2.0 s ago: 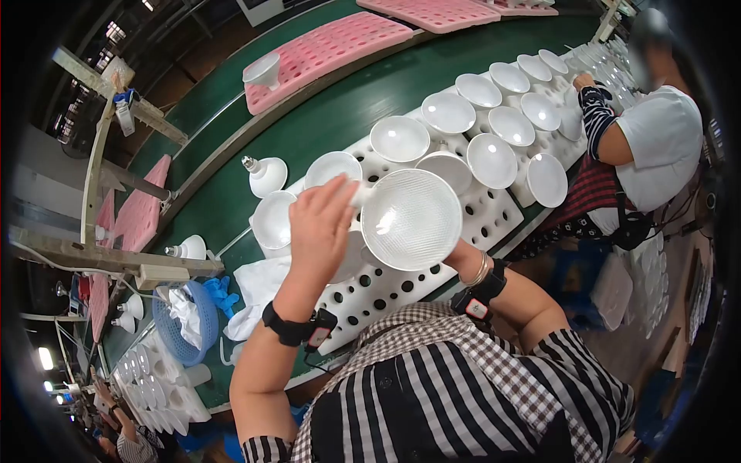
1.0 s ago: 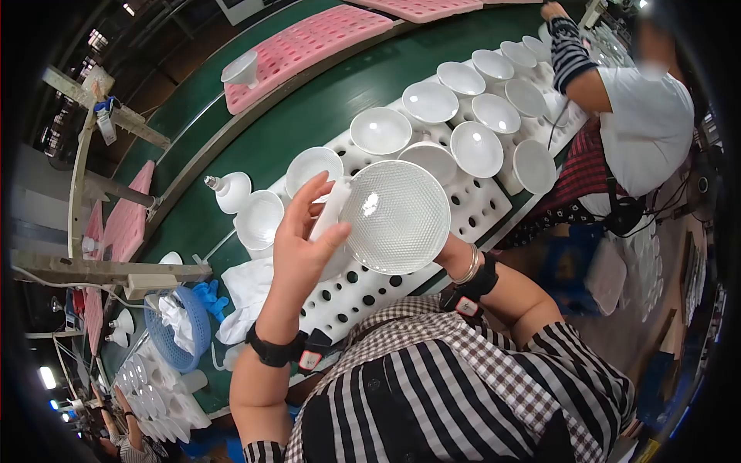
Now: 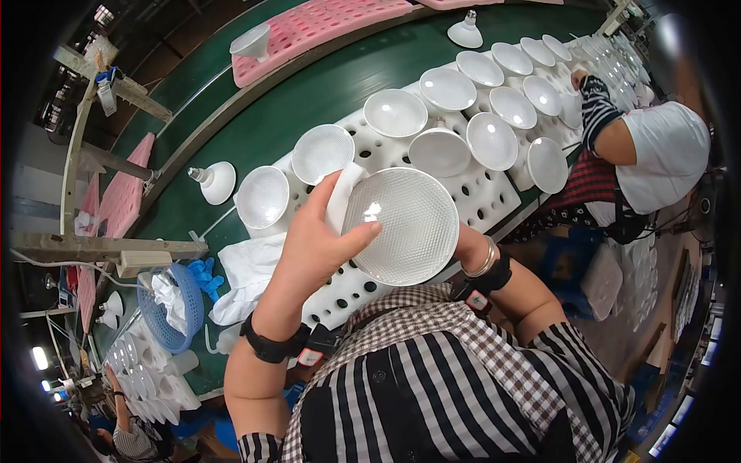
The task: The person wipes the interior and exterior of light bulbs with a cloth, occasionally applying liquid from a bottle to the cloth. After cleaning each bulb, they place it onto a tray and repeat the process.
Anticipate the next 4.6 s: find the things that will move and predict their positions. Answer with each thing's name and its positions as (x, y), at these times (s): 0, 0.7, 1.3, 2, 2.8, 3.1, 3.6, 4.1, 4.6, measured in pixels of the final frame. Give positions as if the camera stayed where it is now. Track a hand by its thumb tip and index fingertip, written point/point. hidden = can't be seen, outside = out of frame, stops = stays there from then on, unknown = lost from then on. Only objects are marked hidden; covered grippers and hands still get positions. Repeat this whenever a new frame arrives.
white reflector light bulb: (401, 227) (410, 213) (431, 186) (431, 186) (430, 192) (429, 183) (430, 183) (416, 172) (413, 174)
folded white wiping cloth: (343, 194) (355, 179) (419, 215) (340, 162) (362, 161) (381, 186) (370, 175) (371, 163) (427, 193)
left hand: (377, 226)/(352, 174) (386, 204)/(363, 160) (419, 244)/(430, 210) (368, 165)/(362, 143) (377, 174)/(368, 140) (407, 206)/(377, 142) (404, 199)/(384, 145) (355, 173)/(337, 139) (414, 212)/(424, 177)
right hand: (390, 234)/(381, 187) (403, 224)/(391, 183) (417, 194)/(415, 170) (415, 198)/(411, 169) (410, 195)/(402, 167) (412, 193)/(408, 160) (415, 195)/(414, 161) (403, 198)/(398, 156) (400, 198)/(399, 168)

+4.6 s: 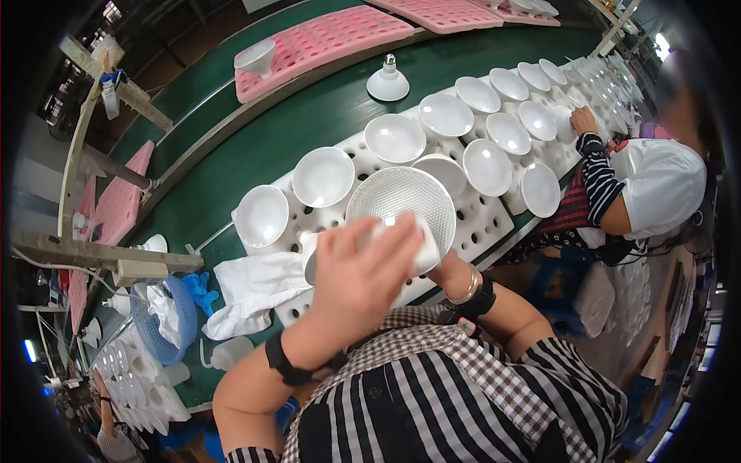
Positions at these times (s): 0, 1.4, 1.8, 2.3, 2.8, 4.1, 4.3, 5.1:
white reflector light bulb: (402, 215) (407, 228) (388, 233) (372, 254) (374, 254) (391, 252) (379, 260) (354, 241)
folded white wiping cloth: (411, 244) (388, 262) (304, 223) (308, 222) (314, 226) (374, 221) (350, 233) (392, 260)
left hand: (398, 261)/(408, 229) (382, 283)/(393, 259) (307, 235)/(301, 205) (338, 240)/(326, 207) (336, 249)/(326, 211) (370, 253)/(381, 218) (352, 256)/(345, 219) (390, 291)/(403, 263)
right hand: (387, 239)/(388, 208) (395, 237)/(387, 214) (365, 261)/(370, 217) (362, 254)/(361, 224) (366, 255)/(361, 227) (366, 245)/(364, 218) (372, 255)/(372, 229) (362, 251)/(356, 237)

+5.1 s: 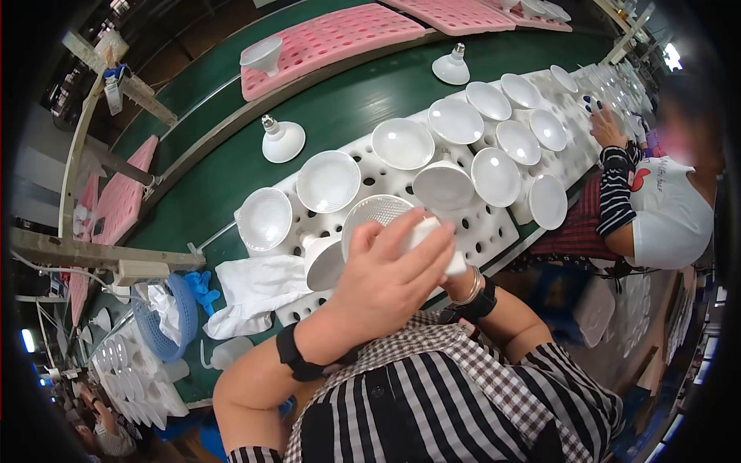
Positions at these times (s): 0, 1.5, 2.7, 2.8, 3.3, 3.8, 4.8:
white reflector light bulb: (383, 231) (415, 229) (372, 251) (366, 243) (382, 220) (368, 223) (378, 207)
folded white wiping cloth: (434, 244) (337, 202) (328, 220) (315, 222) (335, 230) (296, 214) (389, 240)
left hand: (431, 275)/(445, 247) (346, 214)/(335, 188) (345, 219)/(348, 212) (330, 218)/(334, 204) (314, 206)/(333, 195) (324, 198)/(321, 184) (387, 259)/(380, 236)
right hand: (391, 242)/(385, 228) (403, 245)/(402, 209) (391, 246)/(406, 181) (415, 237)/(401, 193) (424, 208)/(405, 180) (426, 190)/(373, 188) (425, 182)/(375, 188)

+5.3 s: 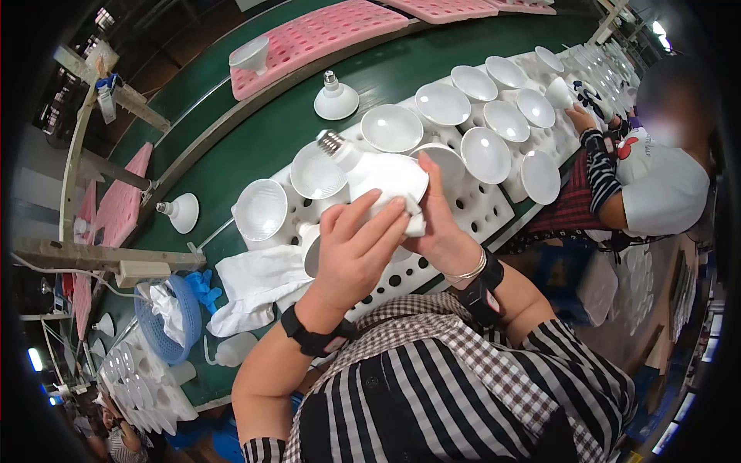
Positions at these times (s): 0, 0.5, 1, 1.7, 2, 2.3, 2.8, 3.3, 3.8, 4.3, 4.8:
white reflector light bulb: (380, 183) (383, 199) (385, 204) (378, 207) (387, 190) (386, 226) (394, 189) (391, 198) (366, 202) (386, 195) (382, 208)
folded white wiping cloth: (404, 216) (351, 168) (349, 180) (292, 191) (399, 217) (380, 190) (374, 196) (309, 172) (298, 173) (360, 179) (299, 182)
left hand: (392, 236)/(401, 215) (356, 178)/(355, 159) (336, 196)/(348, 170) (312, 185)/(315, 175) (380, 220)/(380, 182) (374, 187)/(371, 177) (375, 218)/(363, 181) (311, 178)/(311, 152) (310, 159)/(321, 158) (351, 194)/(356, 167) (329, 190)/(326, 176)
right hand: (425, 153)/(374, 166) (423, 159)/(382, 168) (421, 162)/(379, 174) (419, 212)/(385, 161) (411, 196)/(400, 156) (415, 206)/(377, 191) (429, 164)/(377, 165) (424, 161)/(359, 186) (395, 225)/(399, 157) (435, 161)/(380, 168) (419, 165)/(353, 203)

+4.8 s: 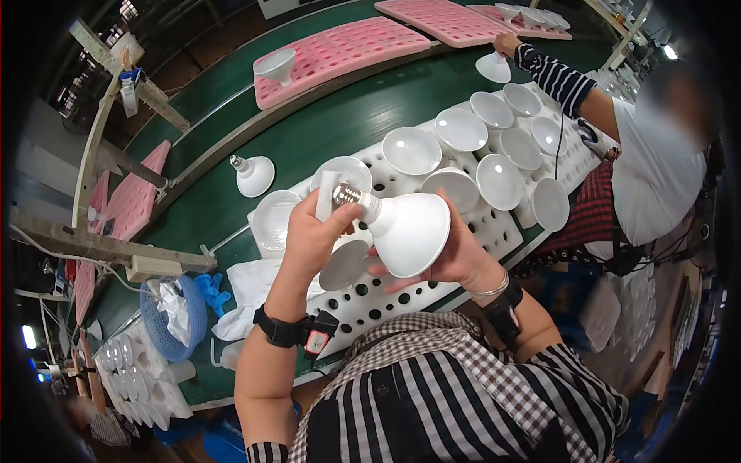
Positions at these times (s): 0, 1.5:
white reflector light bulb: (403, 228) (323, 183)
folded white wiping cloth: (325, 197) (264, 170)
left hand: (355, 207)/(351, 193) (276, 161)/(282, 160)

